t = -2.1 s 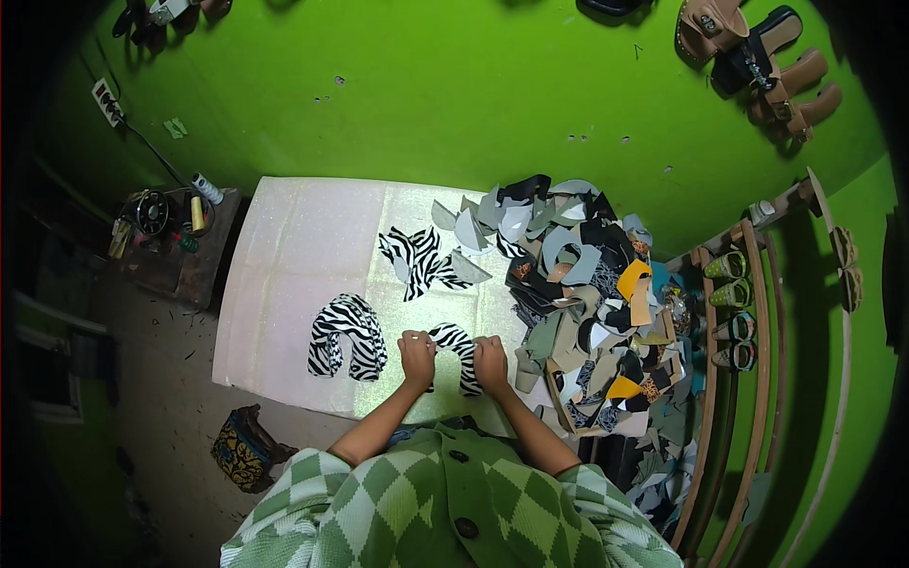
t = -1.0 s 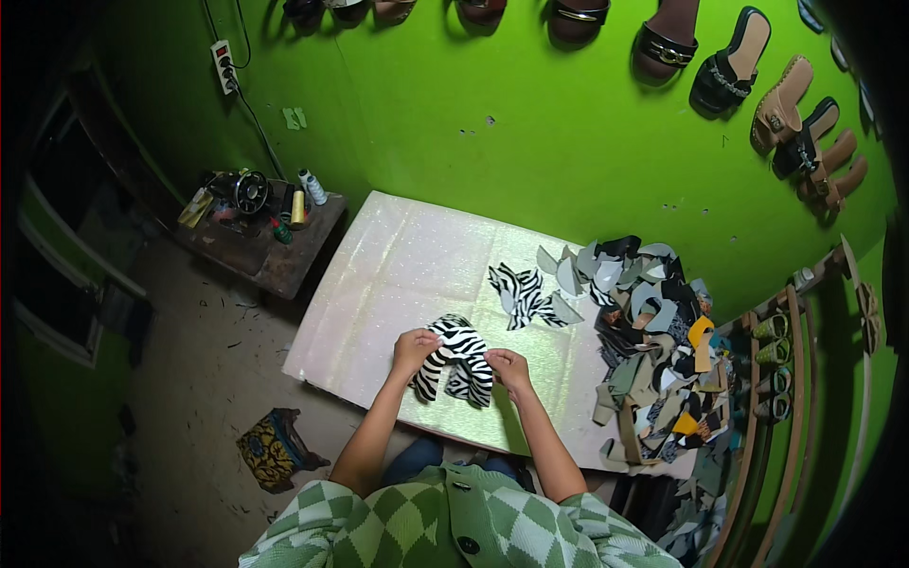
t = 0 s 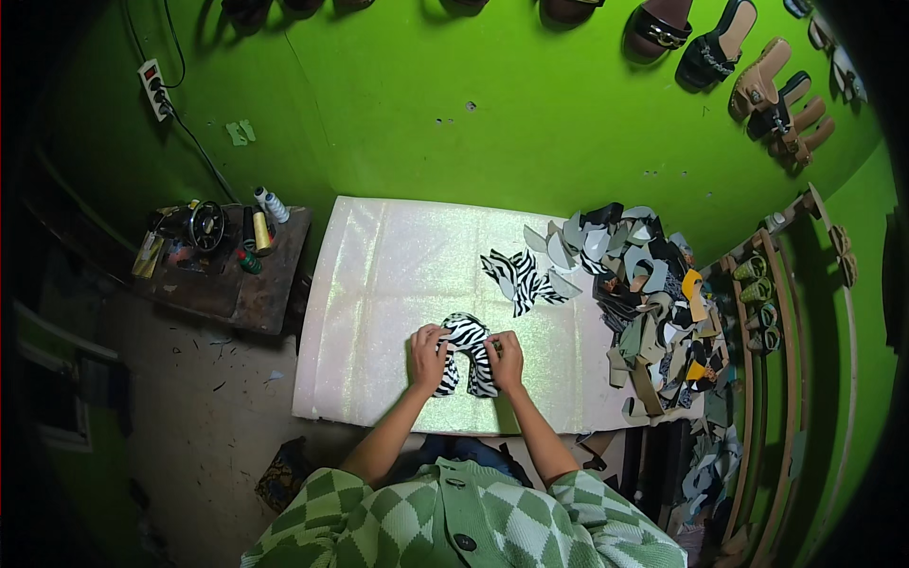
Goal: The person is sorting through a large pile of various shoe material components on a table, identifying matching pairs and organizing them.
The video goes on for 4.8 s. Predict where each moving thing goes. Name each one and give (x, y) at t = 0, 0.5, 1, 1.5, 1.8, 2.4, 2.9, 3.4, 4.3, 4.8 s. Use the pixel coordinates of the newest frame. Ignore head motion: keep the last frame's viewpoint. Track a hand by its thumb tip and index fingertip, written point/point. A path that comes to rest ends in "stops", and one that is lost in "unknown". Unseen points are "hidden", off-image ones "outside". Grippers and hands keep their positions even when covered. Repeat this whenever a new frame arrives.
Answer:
zebra-print U-shaped piece: (467, 332) (461, 327) (461, 327) (456, 332) (454, 334) (455, 337) (460, 331) (370, 233) (358, 205) (358, 205)
stack of zebra-print U-shaped pieces: (462, 325) (462, 325) (462, 325) (457, 342) (454, 344) (454, 347) (459, 342) (368, 242) (358, 213) (358, 213)
left hand: (445, 343)/(446, 332) (459, 361)/(452, 331) (458, 359)/(453, 332) (439, 342)/(422, 344) (437, 342)/(428, 351) (438, 347)/(436, 353) (446, 343)/(437, 346) (360, 239)/(348, 243) (336, 220)/(328, 222) (406, 286)/(395, 271)
right hand: (487, 342)/(491, 341) (476, 358)/(473, 335) (472, 356)/(467, 337) (467, 348)/(492, 335) (467, 349)/(486, 342) (464, 359)/(487, 346) (477, 345)/(488, 336) (388, 241)/(392, 242) (406, 210)/(417, 212) (537, 295)/(555, 282)

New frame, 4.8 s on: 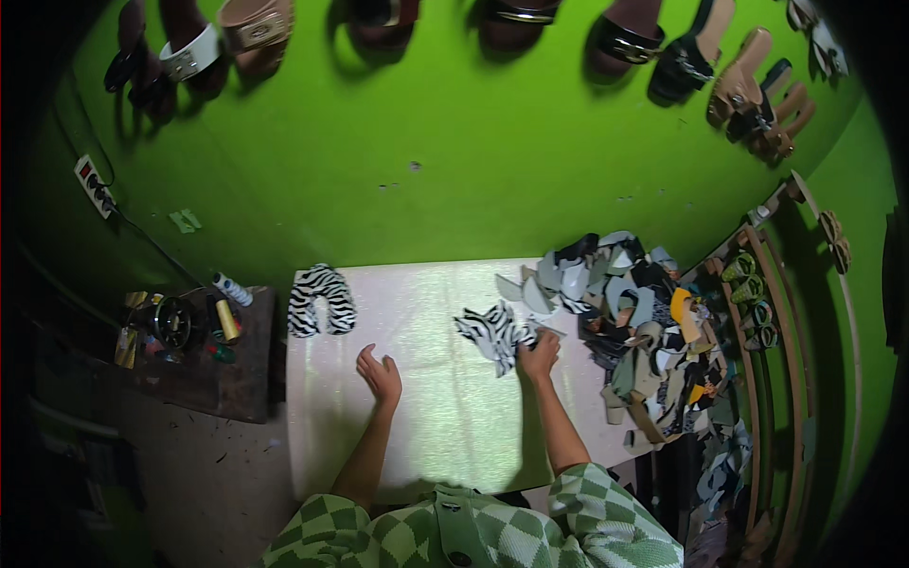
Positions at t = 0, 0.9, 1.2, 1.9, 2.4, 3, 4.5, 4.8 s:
bunch of small zebra-print pieces: (498, 335) (523, 331) (525, 331) (588, 366) (617, 367) (636, 393) stops
left hand: (385, 358)/(371, 344) (487, 350)/(461, 328) (498, 347)/(476, 327) (537, 373)/(545, 355) (507, 386)/(512, 361) (527, 399)/(534, 378) (546, 377)/(548, 357) (573, 339)/(573, 340)
right hand: (522, 345)/(539, 329) (529, 328)/(533, 327) (510, 339)/(527, 327) (563, 374)/(576, 350) (543, 385)/(542, 364) (587, 408)/(580, 391) (624, 328)/(624, 312) (628, 336)/(620, 325)

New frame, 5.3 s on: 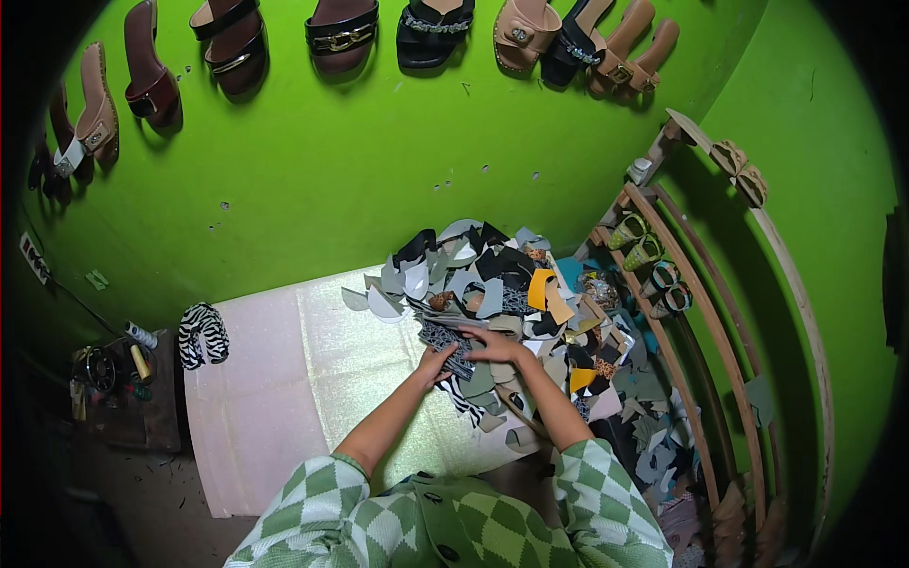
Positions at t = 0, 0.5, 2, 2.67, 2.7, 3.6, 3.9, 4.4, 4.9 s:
stack of black patterned U-shaped pieces: (446, 341) (458, 337) (351, 305) (356, 331) (356, 331) (352, 312) (359, 308) stops
bunch of gray-green cut pieces: (476, 324) hidden (457, 309) (447, 306) (444, 304) (454, 292) (460, 293) (461, 291) (472, 275)
left hand: (458, 344)/(452, 343) (440, 331)/(444, 329) (335, 318)/(333, 309) (381, 368)/(389, 378) (373, 362)/(380, 368) (342, 331)/(311, 328) (372, 340)/(344, 320) (451, 333)/(434, 320) (469, 314)/(444, 316)
right hand: (470, 358)/(461, 329) (519, 351)/(510, 351) (488, 334)/(484, 327) (481, 347)/(489, 318) (481, 349)/(486, 319) (485, 336)/(482, 314) (495, 321)/(489, 308) (470, 340)/(487, 302) (509, 316)/(494, 288)

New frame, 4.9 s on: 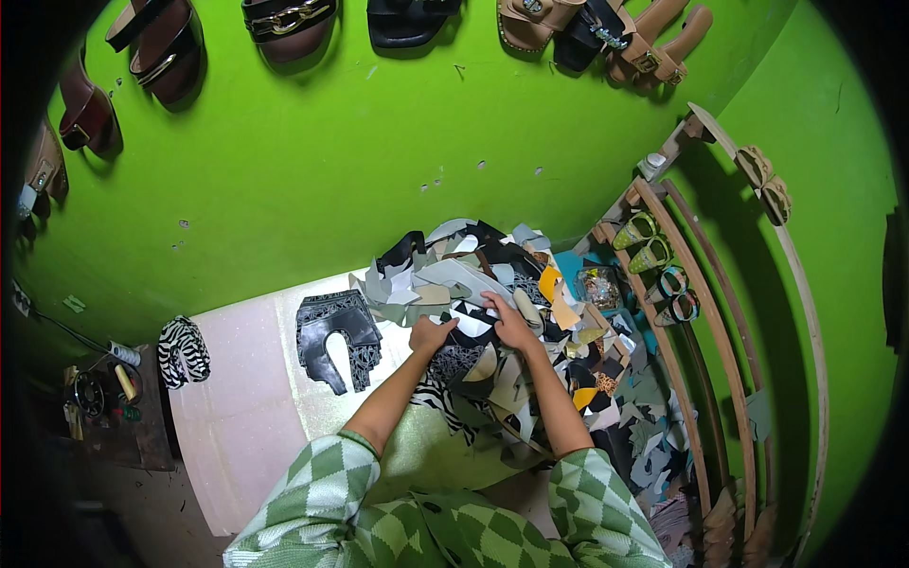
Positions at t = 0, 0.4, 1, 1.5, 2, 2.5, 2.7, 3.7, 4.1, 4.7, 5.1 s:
bunch of gray-green cut pieces: (460, 280) (454, 280) (450, 291) (454, 306) hidden hidden hidden hidden hidden hidden hidden
black U-shaped leather piece: (463, 345) (461, 327) (445, 320) (434, 336) (389, 328) (342, 306) (326, 321) stops
black half-moon piece with pale backing: hidden hidden hidden hidden hidden (404, 365) (404, 365) (399, 357) (366, 380) (388, 410) (347, 430)
black U-shaped leather piece: hidden hidden hidden hidden hidden hidden hidden hidden (461, 309) (454, 344) (404, 345)
left hand: (457, 321)/(430, 321) (444, 329)/(435, 315) (414, 333)/(402, 327) (406, 341)/(401, 333) (347, 340)/(342, 334) (322, 328)/(316, 319) (304, 357)/(284, 347) (398, 365)/(391, 354) (362, 383)/(358, 361) (377, 393)/(390, 391) (345, 433)/(345, 420)
right hand: (501, 324)/(484, 294) (491, 328)/(480, 295) (471, 340)/(472, 308) (457, 347)/(460, 318) (411, 332)/(411, 313) (392, 317)/(388, 289) (436, 351)/(424, 344) (427, 341)/(428, 330) (488, 317)/(485, 309) (503, 346)/(505, 331) (417, 346)/(408, 322)

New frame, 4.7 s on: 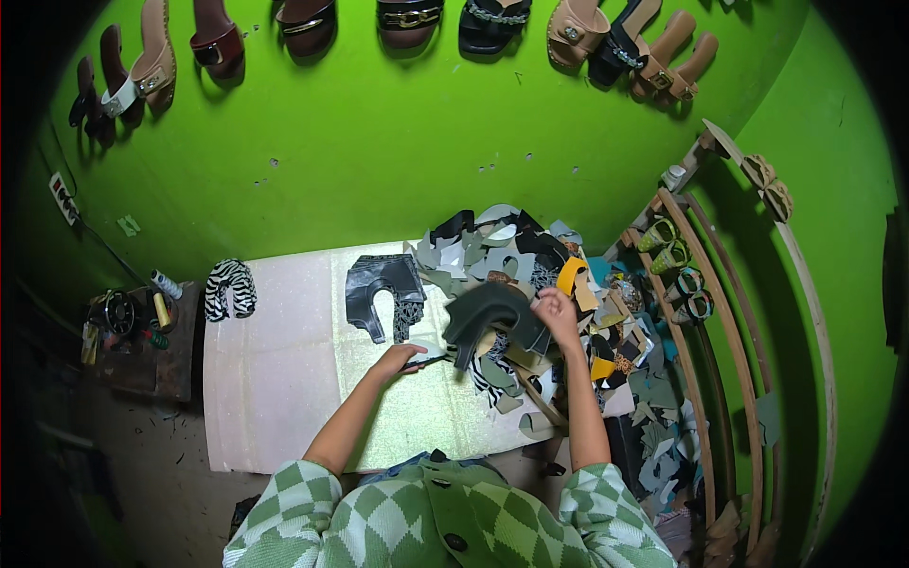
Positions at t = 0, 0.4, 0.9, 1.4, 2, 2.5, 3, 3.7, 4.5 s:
black half-moon piece with pale backing: (425, 361) (381, 375) (367, 370) (407, 384) (416, 388) (424, 390) (422, 388) (422, 388) (445, 389)
black U-shaped leather piece: (493, 308) (449, 304) (382, 277) stops
bunch of gray, black and yellow pieces: hidden hidden (542, 266) (542, 266) (542, 266) (537, 264) (572, 237) (544, 233) (524, 265)
left hand: (414, 350)/(426, 352) (376, 385)/(378, 373) (362, 386)/(366, 369) (411, 390)/(399, 380) (399, 384)/(401, 387) (400, 382)/(402, 388) (409, 363)/(414, 366) (401, 377)/(404, 375) (428, 398)/(430, 386)
right hand: (537, 308)/(539, 295) (464, 297)/(459, 275) (440, 278)/(444, 257) (471, 337)/(467, 314) (510, 299)/(505, 290) (554, 285)/(556, 271) (579, 260)/(586, 255) (551, 265)/(553, 251) (583, 398)/(614, 382)

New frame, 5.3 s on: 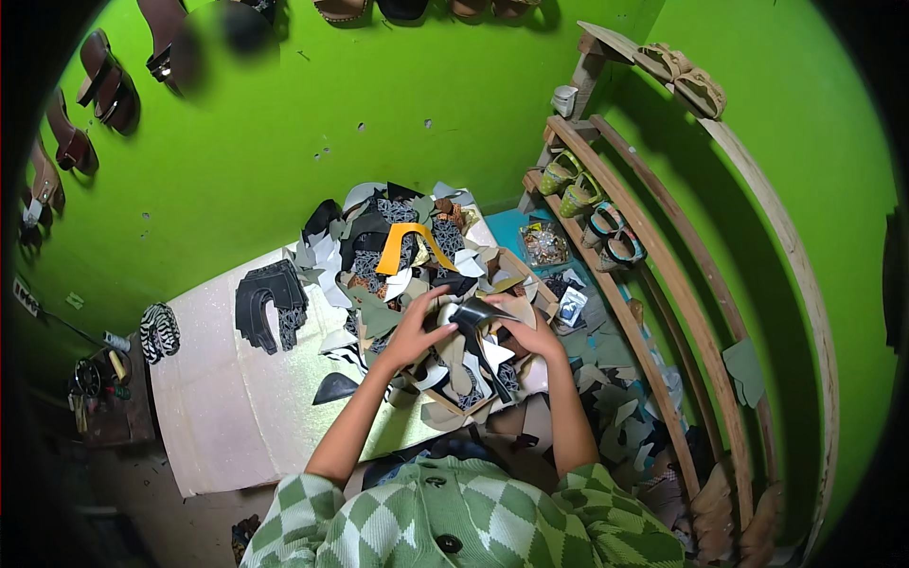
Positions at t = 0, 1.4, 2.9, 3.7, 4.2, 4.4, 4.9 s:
black U-shaped leather piece: (476, 319) (476, 284) (271, 288) stops
bunch of gray patterned and white pieces: hidden hidden (437, 352) (429, 345) (470, 301) (487, 273) (483, 261)
left hand: (450, 327)/(441, 297) (462, 316)/(462, 308) (249, 313)/(242, 305) (341, 355)/(334, 326) (352, 333)/(343, 312) (364, 329)/(353, 304) (418, 333)/(413, 311)
right hand: (501, 315)/(490, 301) (478, 303)/(484, 301) (469, 331)/(467, 326) (424, 367)/(437, 330) (474, 321)/(490, 295) (484, 294)/(498, 267) (482, 275)/(493, 254)

